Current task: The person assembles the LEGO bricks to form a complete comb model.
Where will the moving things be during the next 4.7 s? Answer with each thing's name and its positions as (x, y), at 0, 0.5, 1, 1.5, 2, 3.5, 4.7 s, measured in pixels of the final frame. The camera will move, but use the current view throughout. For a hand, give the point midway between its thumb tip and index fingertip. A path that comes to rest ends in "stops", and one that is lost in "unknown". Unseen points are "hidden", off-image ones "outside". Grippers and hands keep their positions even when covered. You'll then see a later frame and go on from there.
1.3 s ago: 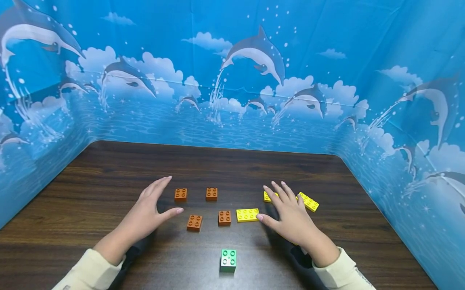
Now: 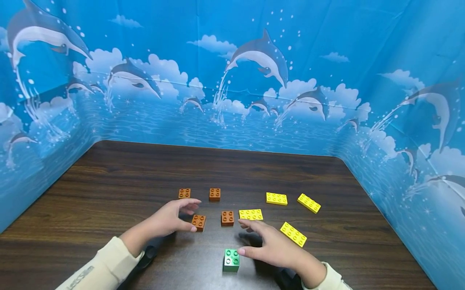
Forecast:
brown 2x2 brick: (198, 222) (198, 222) (198, 222) (198, 222) (198, 222) (199, 220) (217, 228)
left hand: (193, 216) (194, 220) (194, 223) (193, 224) (194, 224) (194, 223) (214, 229)
right hand: (233, 233) (229, 246) (229, 255) (227, 259) stops

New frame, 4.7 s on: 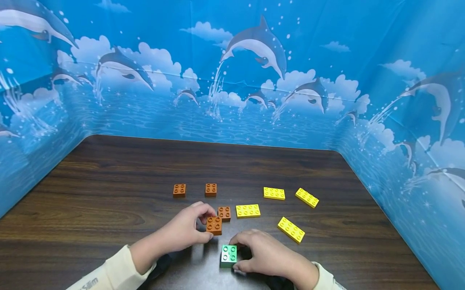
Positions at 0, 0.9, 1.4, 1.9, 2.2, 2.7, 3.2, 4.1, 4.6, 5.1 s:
brown 2x2 brick: (214, 226) (227, 241) (229, 248) stops
left hand: (210, 227) (222, 244) (223, 251) stops

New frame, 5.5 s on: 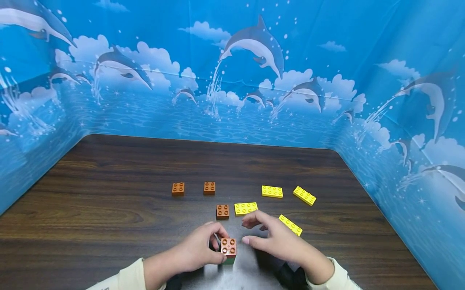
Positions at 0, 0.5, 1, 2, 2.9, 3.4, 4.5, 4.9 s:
yellow 2x4 plate: (290, 226) (290, 226) (290, 226) (289, 227) (287, 225) (272, 223) (245, 233) (241, 239)
right hand: (238, 230) (266, 206) (279, 211) (282, 226) (281, 226) (264, 225) (238, 237) (234, 244)

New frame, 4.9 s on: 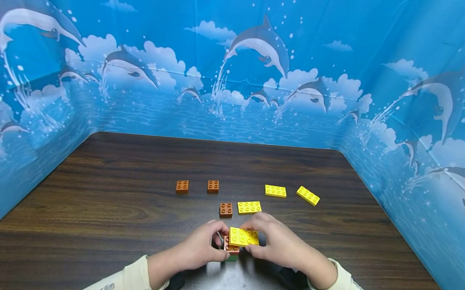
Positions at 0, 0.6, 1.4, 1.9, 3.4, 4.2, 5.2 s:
left hand: (225, 248) (225, 248) (225, 248) (224, 243) (224, 243) (222, 240) (215, 202)

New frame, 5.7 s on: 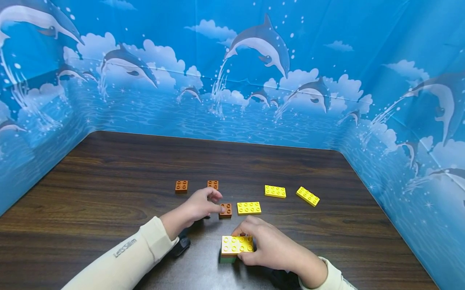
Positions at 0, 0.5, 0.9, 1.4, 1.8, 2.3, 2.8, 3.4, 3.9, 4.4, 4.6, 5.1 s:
brown 2x2 brick: (225, 210) (225, 210) (225, 210) (225, 210) (226, 210) (227, 207) (223, 206) (223, 213) (224, 224) (227, 234) (229, 237) (230, 240)
left hand: (218, 205) (219, 209) (220, 213) (220, 214) (220, 213) (223, 209) (218, 208) (217, 215) (219, 226) (223, 236) (224, 239) (225, 242)

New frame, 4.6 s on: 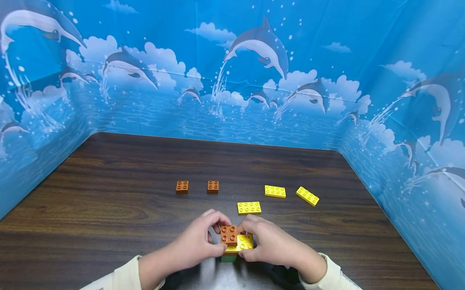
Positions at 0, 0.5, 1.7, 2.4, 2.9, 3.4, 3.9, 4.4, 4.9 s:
right hand: (232, 246) (231, 247) (230, 243) (229, 241) (230, 240) (230, 241) (238, 210) (240, 205) (242, 208)

